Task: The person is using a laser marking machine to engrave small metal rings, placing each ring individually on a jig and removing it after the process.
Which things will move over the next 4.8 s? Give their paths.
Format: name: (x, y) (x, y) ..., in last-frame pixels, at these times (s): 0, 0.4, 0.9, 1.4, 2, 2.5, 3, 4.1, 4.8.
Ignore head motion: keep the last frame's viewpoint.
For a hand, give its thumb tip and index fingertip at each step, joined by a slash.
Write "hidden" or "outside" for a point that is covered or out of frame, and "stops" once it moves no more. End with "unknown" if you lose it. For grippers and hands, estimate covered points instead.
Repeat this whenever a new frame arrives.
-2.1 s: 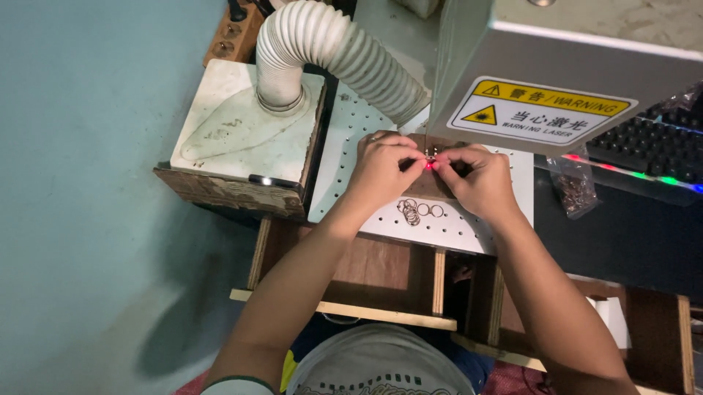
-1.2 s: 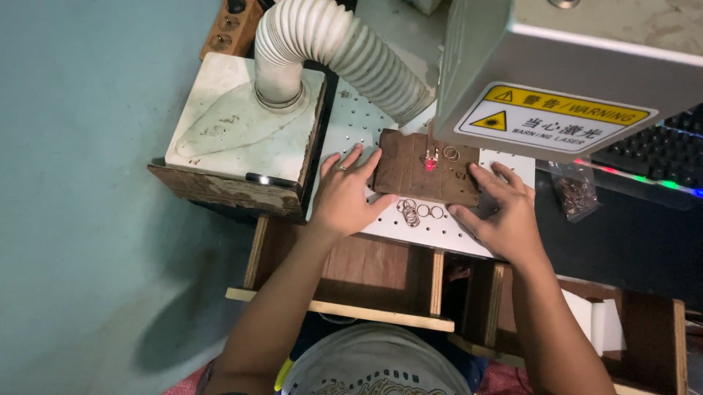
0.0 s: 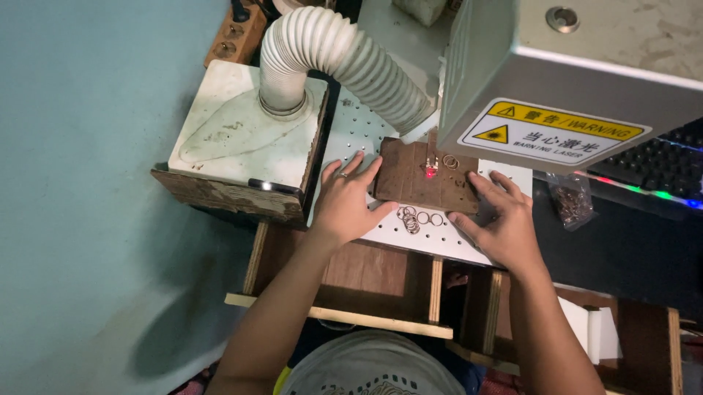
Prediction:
small metal ring: (431, 171) (431, 171) (431, 171) (431, 171) (431, 171) (432, 166) (453, 160) hidden hidden
right hand: (455, 218)/(471, 176) (454, 218)/(470, 175) (454, 218)/(470, 176) (453, 222)/(473, 175) (448, 224)/(478, 174) (439, 175)/(444, 161) (464, 163)/(465, 155) (491, 151)/(493, 159) (445, 216)/(452, 211)

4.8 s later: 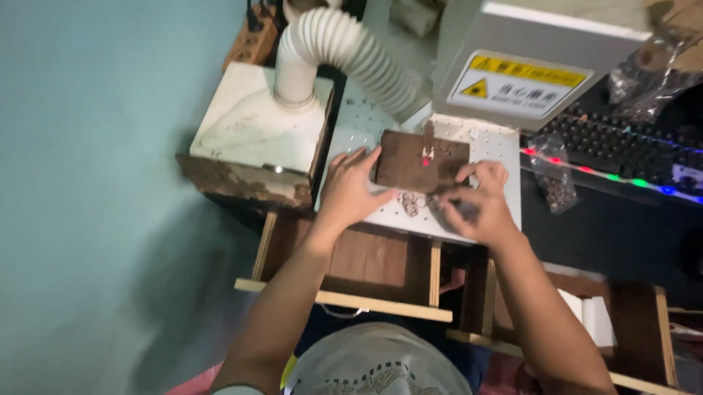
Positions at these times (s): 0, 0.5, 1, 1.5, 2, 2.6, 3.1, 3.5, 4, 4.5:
small metal ring: (434, 203) (434, 202) (436, 160) (428, 167) (429, 162) (426, 164) (426, 159) (427, 157) (427, 156) (433, 155)
left hand: (394, 196)/(379, 147) (398, 196)/(380, 148) (427, 170)/(428, 161) (425, 171)/(425, 166) (423, 168)/(429, 162) (420, 171)/(424, 168) (412, 161)/(413, 160) (418, 157)/(419, 153) (420, 157)/(421, 153) (425, 157)/(427, 154)
right hand: (440, 201)/(445, 198) (437, 205)/(439, 205) (442, 161)/(438, 157) (436, 173)/(430, 169) (432, 168)/(431, 164) (431, 171)/(428, 171) (436, 164)/(433, 159) (437, 162)/(434, 157) (439, 160)/(434, 151) (441, 151)/(438, 144)

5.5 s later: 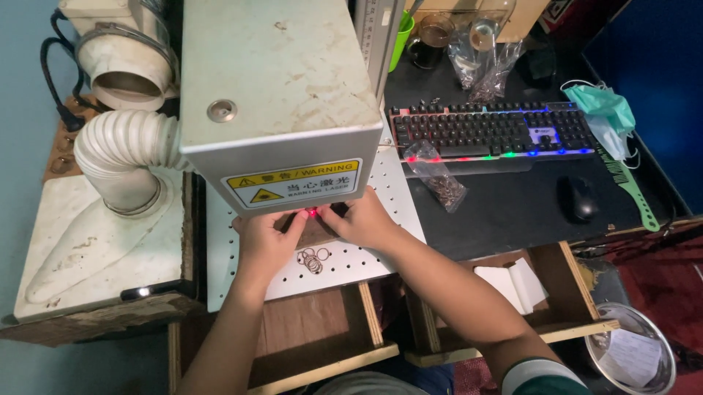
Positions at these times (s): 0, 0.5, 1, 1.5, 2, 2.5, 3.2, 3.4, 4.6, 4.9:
right hand: (313, 198)/(313, 202) (322, 206)/(315, 201) stops

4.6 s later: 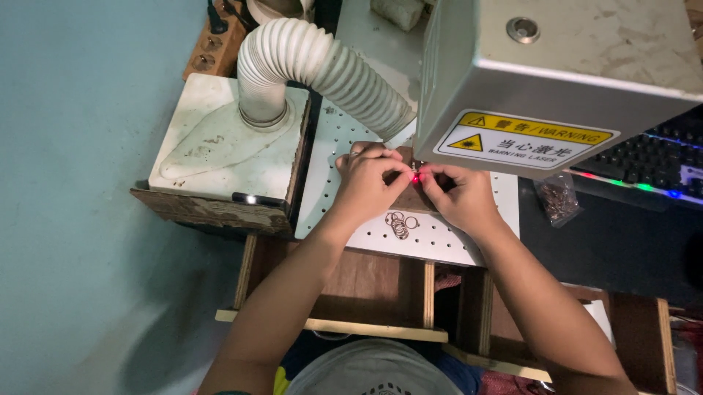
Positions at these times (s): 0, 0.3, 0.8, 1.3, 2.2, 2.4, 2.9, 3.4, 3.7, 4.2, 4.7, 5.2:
left hand: (409, 177)/(406, 175) (408, 177)/(406, 176) (399, 183)/(395, 172) (378, 212)/(362, 170) stops
right hand: (425, 181)/(423, 177) (424, 178)/(423, 171) (454, 178)/(457, 172) (447, 222)/(458, 179) (446, 220)/(458, 176) (446, 221)/(458, 176) (446, 220)/(457, 177) (446, 220)/(457, 175) (446, 220)/(458, 176) (445, 221)/(457, 176) stops

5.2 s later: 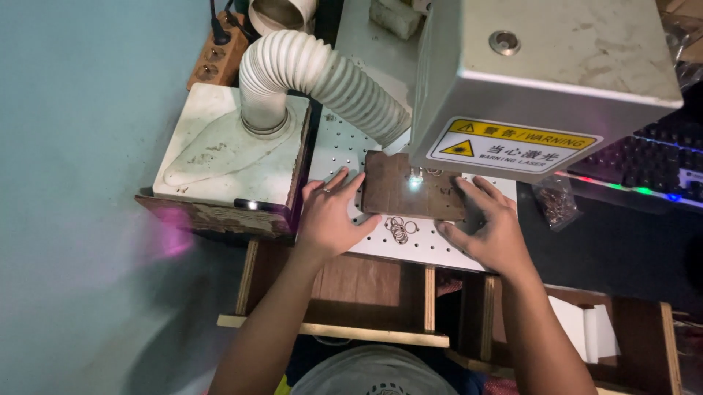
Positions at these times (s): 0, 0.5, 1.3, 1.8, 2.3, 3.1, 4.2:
small metal ring: (410, 227) (410, 227) (411, 229) (441, 217) (435, 238) (414, 191) (412, 183)
left hand: (379, 219)/(363, 174) (380, 221)/(363, 174) (380, 221)/(362, 171) (387, 212)/(385, 201) (429, 235)/(430, 230) (410, 189)/(414, 183) (409, 182)/(412, 176)
right hand: (444, 231)/(459, 183) (422, 187)/(420, 175) (421, 236)/(419, 230) (453, 214)/(447, 211) (446, 234)/(442, 234) (423, 189)/(427, 186) (427, 181)/(424, 177)

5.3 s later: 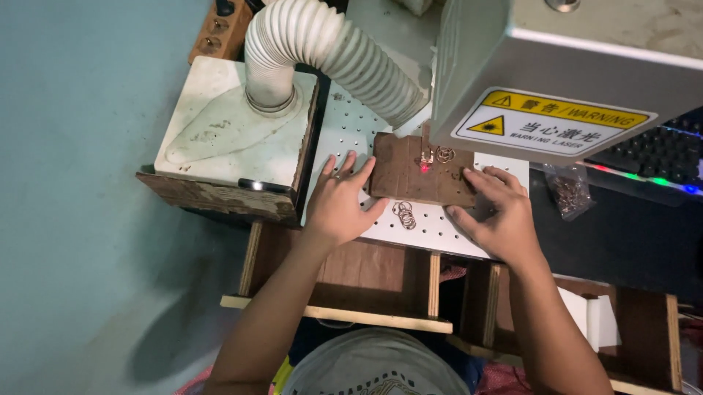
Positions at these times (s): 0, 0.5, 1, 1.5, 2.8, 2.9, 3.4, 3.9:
small metal ring: hidden hidden hidden hidden (408, 208) (408, 208) (432, 201) (438, 189)
left hand: (388, 202)/(373, 159) (388, 200)/(373, 158) (387, 202)/(373, 158) (387, 203)/(371, 159) (418, 226)/(414, 224) (417, 226)/(413, 225) (423, 202)/(430, 201) (433, 194)/(436, 190)
right hand: (455, 212)/(466, 175) (456, 211)/(466, 175) (456, 211)/(466, 175) (455, 213)/(467, 174) (458, 160)/(460, 155) (461, 164)/(462, 158) (446, 192)/(438, 185) (444, 186)/(443, 183)

